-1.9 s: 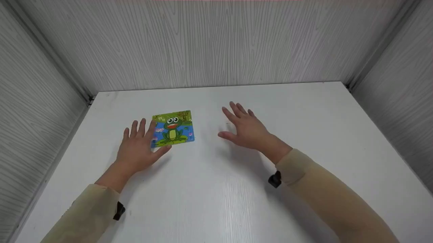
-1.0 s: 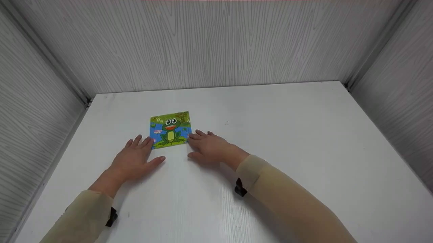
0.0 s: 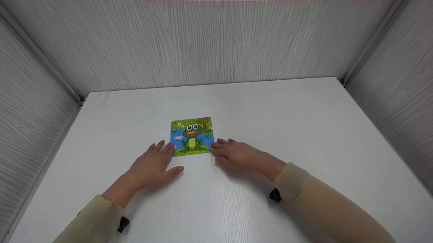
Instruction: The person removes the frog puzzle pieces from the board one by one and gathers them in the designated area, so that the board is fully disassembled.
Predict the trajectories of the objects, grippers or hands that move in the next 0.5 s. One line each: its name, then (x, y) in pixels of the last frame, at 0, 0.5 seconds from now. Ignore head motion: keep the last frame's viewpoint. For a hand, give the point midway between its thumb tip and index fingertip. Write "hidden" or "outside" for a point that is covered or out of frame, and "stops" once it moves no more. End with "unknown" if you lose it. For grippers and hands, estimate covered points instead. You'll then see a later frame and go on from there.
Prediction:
frog puzzle board: (192, 136) (207, 149)
green and blue puzzle piece: (179, 128) (193, 138)
frog eyes puzzle piece: (192, 126) (207, 136)
green and brown puzzle piece: (205, 125) (220, 136)
left hand: (176, 154) (190, 168)
right hand: (211, 151) (228, 167)

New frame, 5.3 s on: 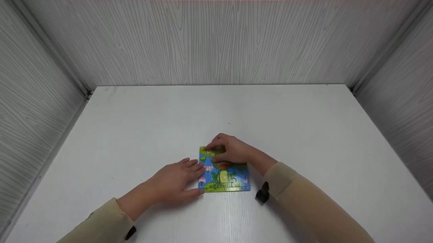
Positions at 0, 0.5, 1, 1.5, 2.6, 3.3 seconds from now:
green and blue puzzle piece: (208, 156) (208, 156) (209, 156) (208, 156) (224, 135) (251, 128)
right hand: (205, 152) (205, 152) (205, 151) (204, 153) (224, 131) (252, 123)

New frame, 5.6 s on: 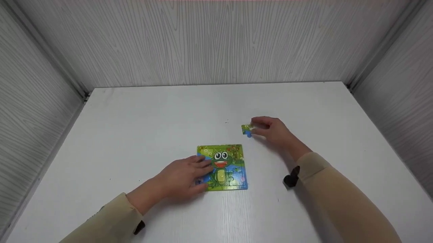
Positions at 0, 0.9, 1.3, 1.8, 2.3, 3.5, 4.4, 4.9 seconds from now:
right hand: (248, 122) (226, 133) (216, 145) (213, 150) stops

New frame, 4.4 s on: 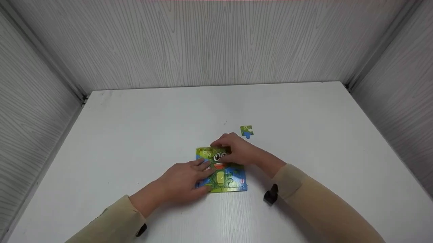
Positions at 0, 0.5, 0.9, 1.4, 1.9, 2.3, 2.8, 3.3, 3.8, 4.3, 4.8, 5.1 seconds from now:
frog eyes puzzle piece: (219, 155) (219, 155) (219, 155) (219, 156) (230, 144) (249, 129) (262, 125) (267, 126) stops
right hand: (211, 150) (214, 152) (217, 151) (218, 153) (230, 140) (249, 125) (263, 120) (269, 121) stops

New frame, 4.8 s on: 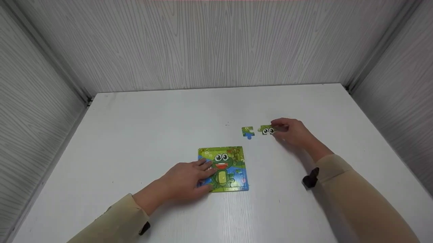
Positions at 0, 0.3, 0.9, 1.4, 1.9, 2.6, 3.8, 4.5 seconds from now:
right hand: (269, 125) (270, 125) (262, 124) (243, 132) (230, 147) (227, 152) stops

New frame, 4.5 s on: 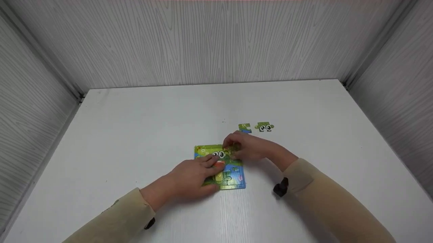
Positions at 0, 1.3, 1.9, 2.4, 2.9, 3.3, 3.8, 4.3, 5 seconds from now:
green and brown puzzle piece: (231, 152) (231, 152) (232, 153) (234, 152) (243, 143) (259, 129) (272, 124) (279, 124) (283, 125)
right hand: (225, 149) (225, 150) (227, 149) (233, 147) (243, 136) (259, 124) (273, 119) (280, 118) (282, 120)

